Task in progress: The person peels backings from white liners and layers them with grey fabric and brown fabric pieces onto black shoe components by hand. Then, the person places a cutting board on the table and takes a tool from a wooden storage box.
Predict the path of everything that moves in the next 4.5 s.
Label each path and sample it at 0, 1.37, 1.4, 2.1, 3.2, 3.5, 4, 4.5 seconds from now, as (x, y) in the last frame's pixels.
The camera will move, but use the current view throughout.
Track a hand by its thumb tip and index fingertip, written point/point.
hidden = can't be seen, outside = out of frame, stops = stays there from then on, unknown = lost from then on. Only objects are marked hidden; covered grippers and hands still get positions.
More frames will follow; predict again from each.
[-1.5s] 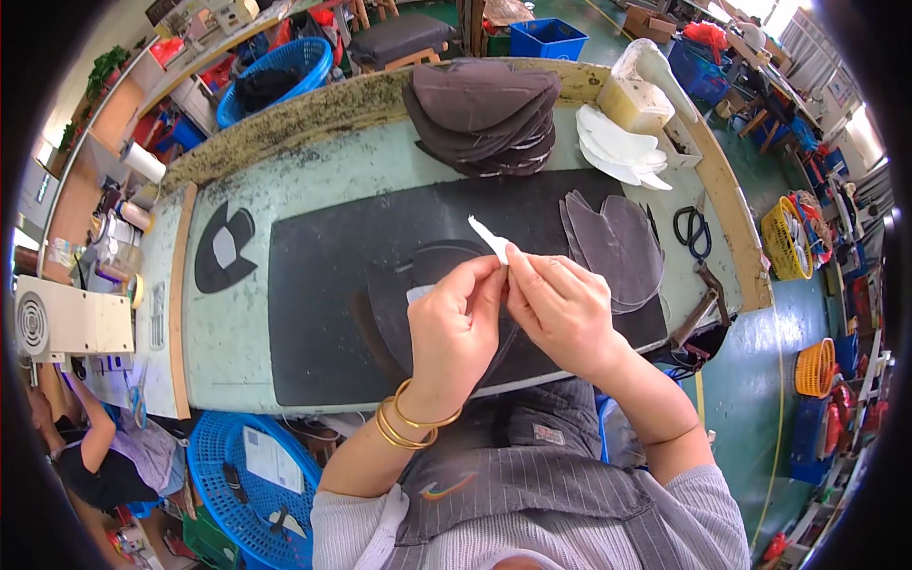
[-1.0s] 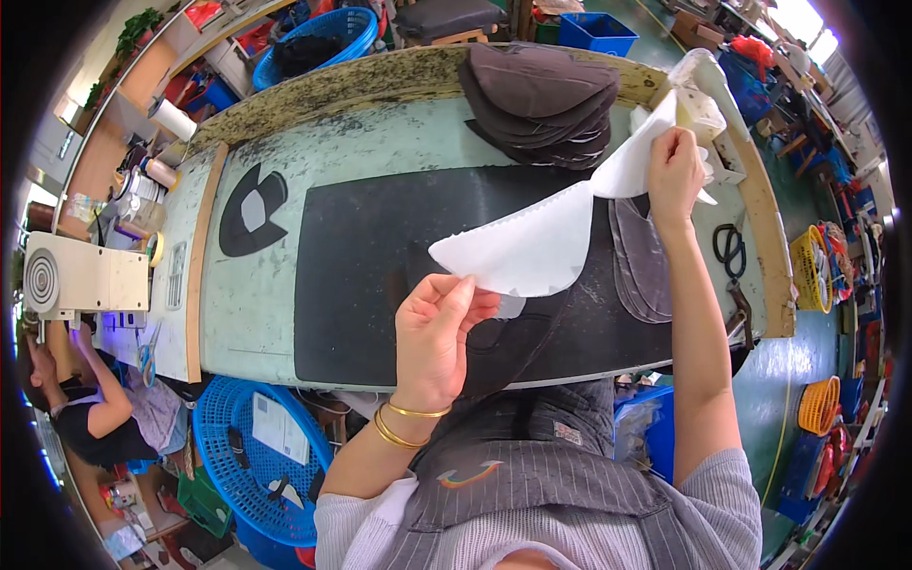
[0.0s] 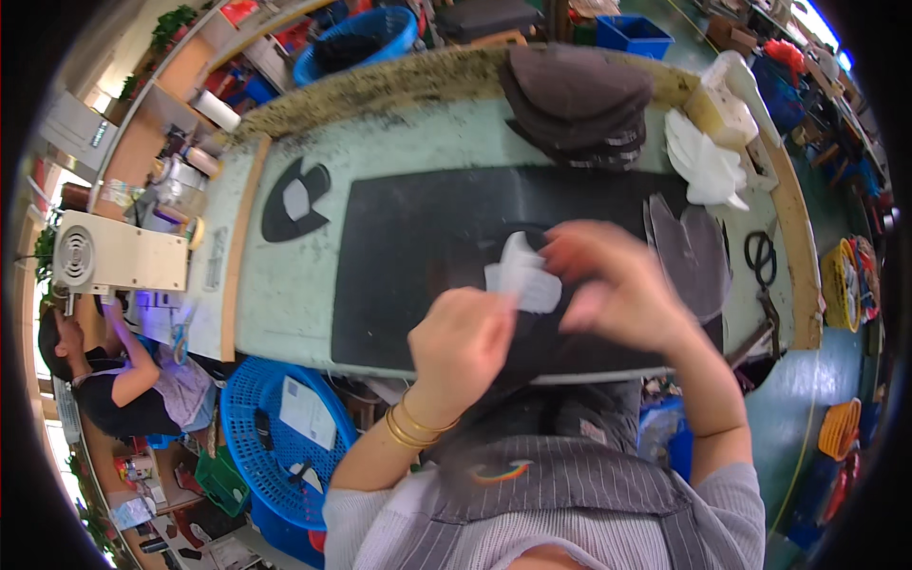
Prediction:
white crescent liner: (516, 265) (493, 341) stops
brown fabric piece: (691, 256) (646, 276) (640, 278) (642, 285) (608, 312) (572, 309) (544, 299) (561, 372)
left hand: (509, 306)/(497, 305) (612, 351)/(615, 327) (626, 350)/(631, 327) (567, 310)/(586, 300) (544, 318)/(528, 317) (543, 313)/(528, 325) (569, 314)/(563, 330) (508, 316)/(507, 345)
right hand: (563, 299)/(561, 255) (647, 294)/(648, 290) (620, 300)/(621, 296) (591, 322)/(571, 307) (660, 214)/(642, 207) (653, 225)/(627, 230) (614, 253)/(617, 253) (673, 382)/(664, 389)

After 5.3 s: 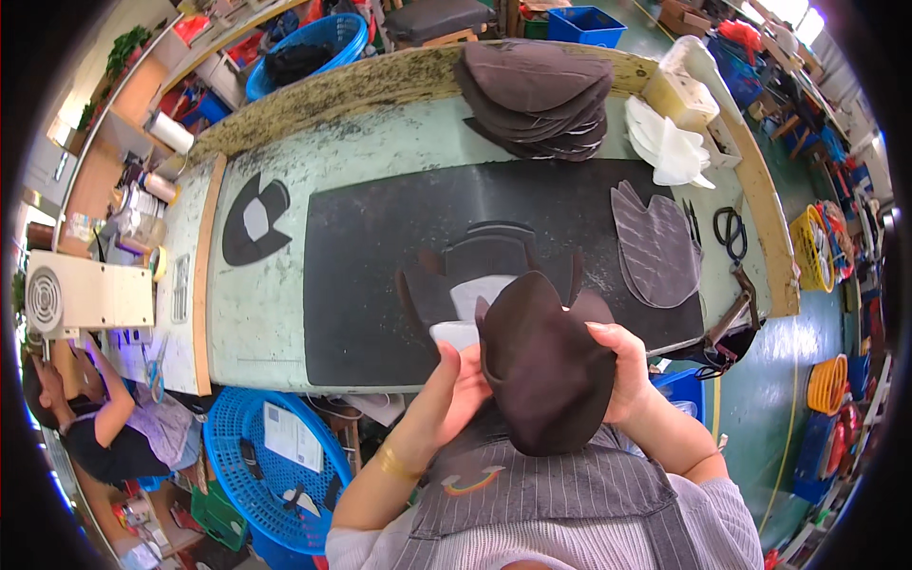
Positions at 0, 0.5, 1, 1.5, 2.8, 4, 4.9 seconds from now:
white crescent liner: (670, 145) (670, 145) (670, 145) (670, 145) (670, 145) (665, 147) (541, 268)
brown fabric piece: (544, 363) (506, 336) (491, 314) (489, 296) (499, 308) (493, 311) hidden
black shoe upper with white patch: (255, 219) (255, 219) (255, 219) (255, 219) (255, 219) (258, 197) (480, 307)
left hand: (467, 349)/(492, 342) (450, 303)/(445, 297) (433, 290)/(433, 287) (434, 294)/(417, 289) (457, 367)/(479, 334) (265, 235)/(256, 210) (509, 312)/(524, 293)
right hand: (589, 324)/(538, 319) (570, 291)/(549, 289) (539, 302)/(536, 297) (530, 270)/(526, 266) (570, 270)/(578, 260) (675, 189)/(667, 163) (539, 315)/(535, 282)

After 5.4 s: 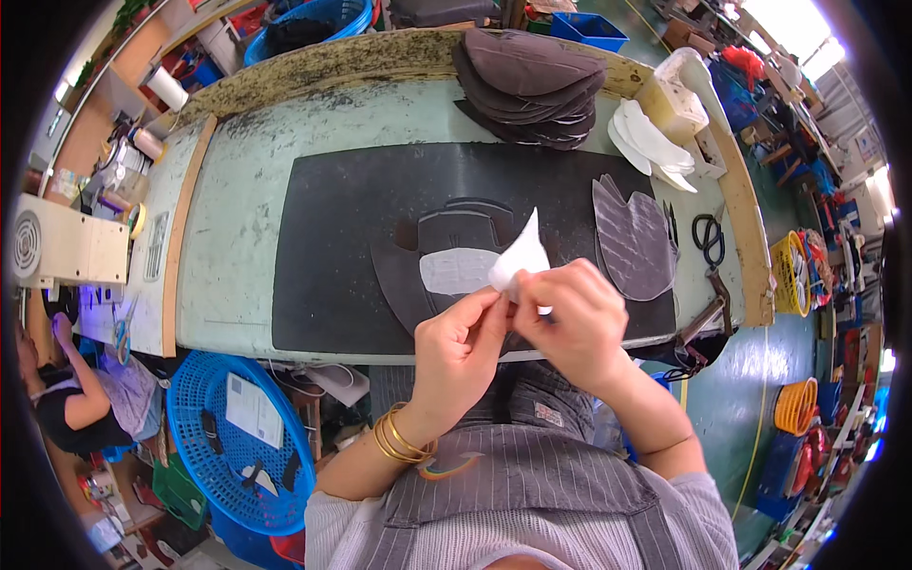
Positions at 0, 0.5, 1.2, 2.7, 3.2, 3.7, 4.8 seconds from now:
white crescent liner: (522, 258) (531, 261) (527, 248) (538, 283) (517, 265) (513, 256) (509, 253)
left hand: (503, 306)/(509, 295) (492, 287)/(505, 274) (506, 294)/(527, 278) (501, 297)/(521, 284) (505, 308)/(516, 288) (482, 292)/(506, 275) (489, 293)/(508, 279)
right hand: (525, 294)/(531, 285) (530, 293)/(524, 268) (532, 278)/(533, 269) (541, 293)/(542, 284) (521, 301)/(524, 295) (525, 286)/(520, 272) (535, 292)/(534, 277)

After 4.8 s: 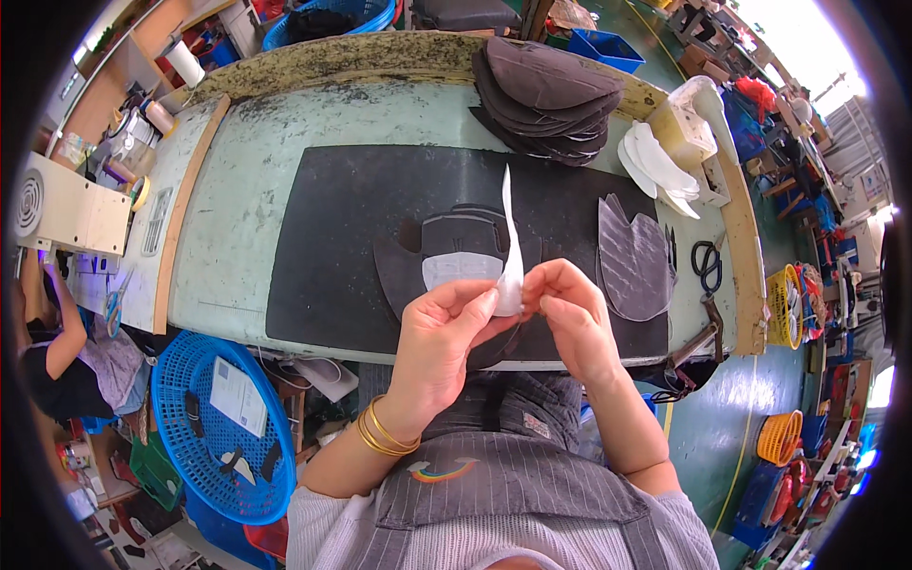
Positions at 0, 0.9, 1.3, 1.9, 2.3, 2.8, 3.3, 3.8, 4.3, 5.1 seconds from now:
white crescent liner: (510, 259) (535, 271) (469, 377) (448, 361) (442, 355) (496, 306) (451, 314) (484, 308) (448, 318) (448, 318)
brown fabric piece: (636, 259) (636, 259) (636, 259) (636, 259) (636, 259) (636, 259) (636, 259) (637, 252) (559, 266) (509, 273)
clear backing film: hidden (538, 330) (551, 406) (621, 441) (605, 434) hidden hidden hidden hidden hidden
left hand: (487, 297)/(507, 285) (470, 278)/(475, 283) (408, 341)/(406, 343) (402, 344)/(397, 352) (413, 341)/(405, 357) (469, 335)/(466, 308) (435, 322)/(428, 299) (504, 345)/(502, 327) (526, 303)/(536, 292) (499, 305)/(514, 305)
right hand: (533, 300)/(532, 285) (551, 326)/(569, 324) (605, 407)/(589, 404) (636, 427)/(634, 418) (629, 426)/(623, 408) (524, 283)/(523, 268) (483, 316)/(492, 284) (621, 290)/(622, 282) (555, 303)/(558, 279) (530, 325)/(533, 294)

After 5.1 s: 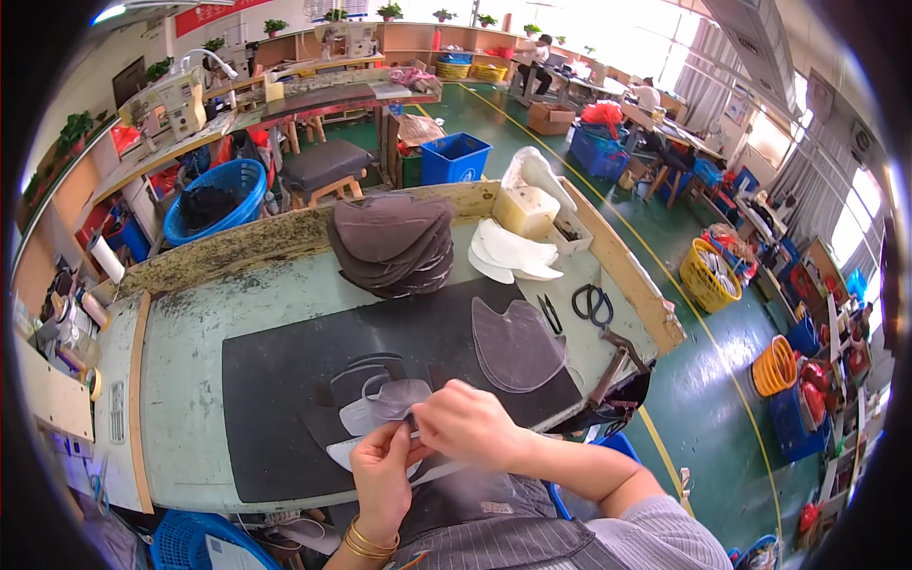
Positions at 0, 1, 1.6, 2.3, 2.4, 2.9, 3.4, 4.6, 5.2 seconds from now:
brown fabric piece: (392, 402) (424, 419) (425, 419) (435, 447) (438, 449) (411, 458) (413, 447) (419, 460) (371, 416)
clear backing film: hidden hidden (430, 447) (461, 454) (452, 454) (434, 462) (589, 479) hidden hidden
left hand: (401, 426)/(413, 422) (379, 416)/(396, 433) (393, 419)/(397, 431) (430, 437)/(417, 434) (414, 432)/(414, 435) (376, 426)/(388, 428) (408, 417)/(418, 414) (367, 452)/(357, 446) (322, 422)/(311, 416)
right hand: (427, 432)/(416, 410) (404, 445)/(414, 436) (431, 439)/(419, 399) (439, 413)/(445, 410) (435, 420)/(441, 412) (454, 431)/(450, 447) (615, 489)/(613, 478) (474, 424)/(445, 423) (406, 398)/(401, 394)

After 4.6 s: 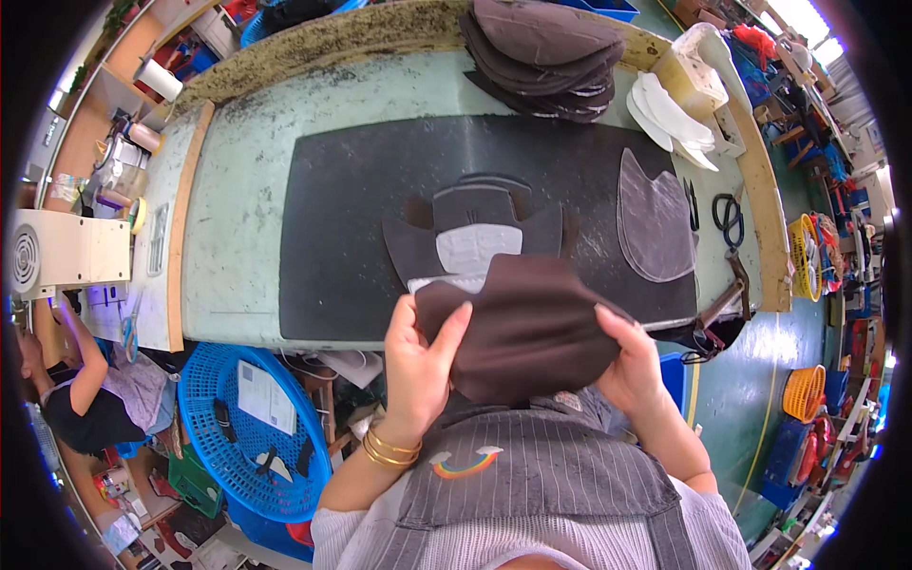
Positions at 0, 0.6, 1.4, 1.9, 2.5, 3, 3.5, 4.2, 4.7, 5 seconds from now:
brown fabric piece: (522, 331) (472, 254) (476, 263) (478, 267) (473, 267) (481, 255) (486, 268) (487, 286) (502, 272) (571, 74)
brown fabric piece: (654, 219) (654, 219) (654, 219) (654, 219) (654, 219) (654, 219) (654, 219) (654, 219) (640, 220) (674, 216)
black shoe upper with white patch: (477, 247) (477, 247) (477, 247) (477, 247) (477, 247) (477, 247) (477, 247) (497, 209) (507, 198) outside
stack of black shoe uppers: (490, 181) (490, 181) (490, 181) (490, 181) (490, 181) (490, 181) (490, 181) (491, 192) (494, 186) outside
left hand: (461, 304)/(449, 293) (406, 250)/(392, 240) (418, 261)/(403, 246) (425, 279)/(409, 236) (470, 353)/(478, 317) (419, 283)/(410, 233) (448, 301)/(416, 231) (438, 267)/(404, 242) (439, 255)/(400, 204) (494, 12)/outside
right hand: (601, 306)/(564, 291) (521, 242)/(514, 234) (531, 248)/(521, 236) (526, 251)/(522, 230) (551, 247)/(559, 243) (459, 378)/(427, 317) (513, 193)/(514, 135) (544, 271)/(573, 235) (665, 245)/(698, 225) (701, 236)/(717, 211)

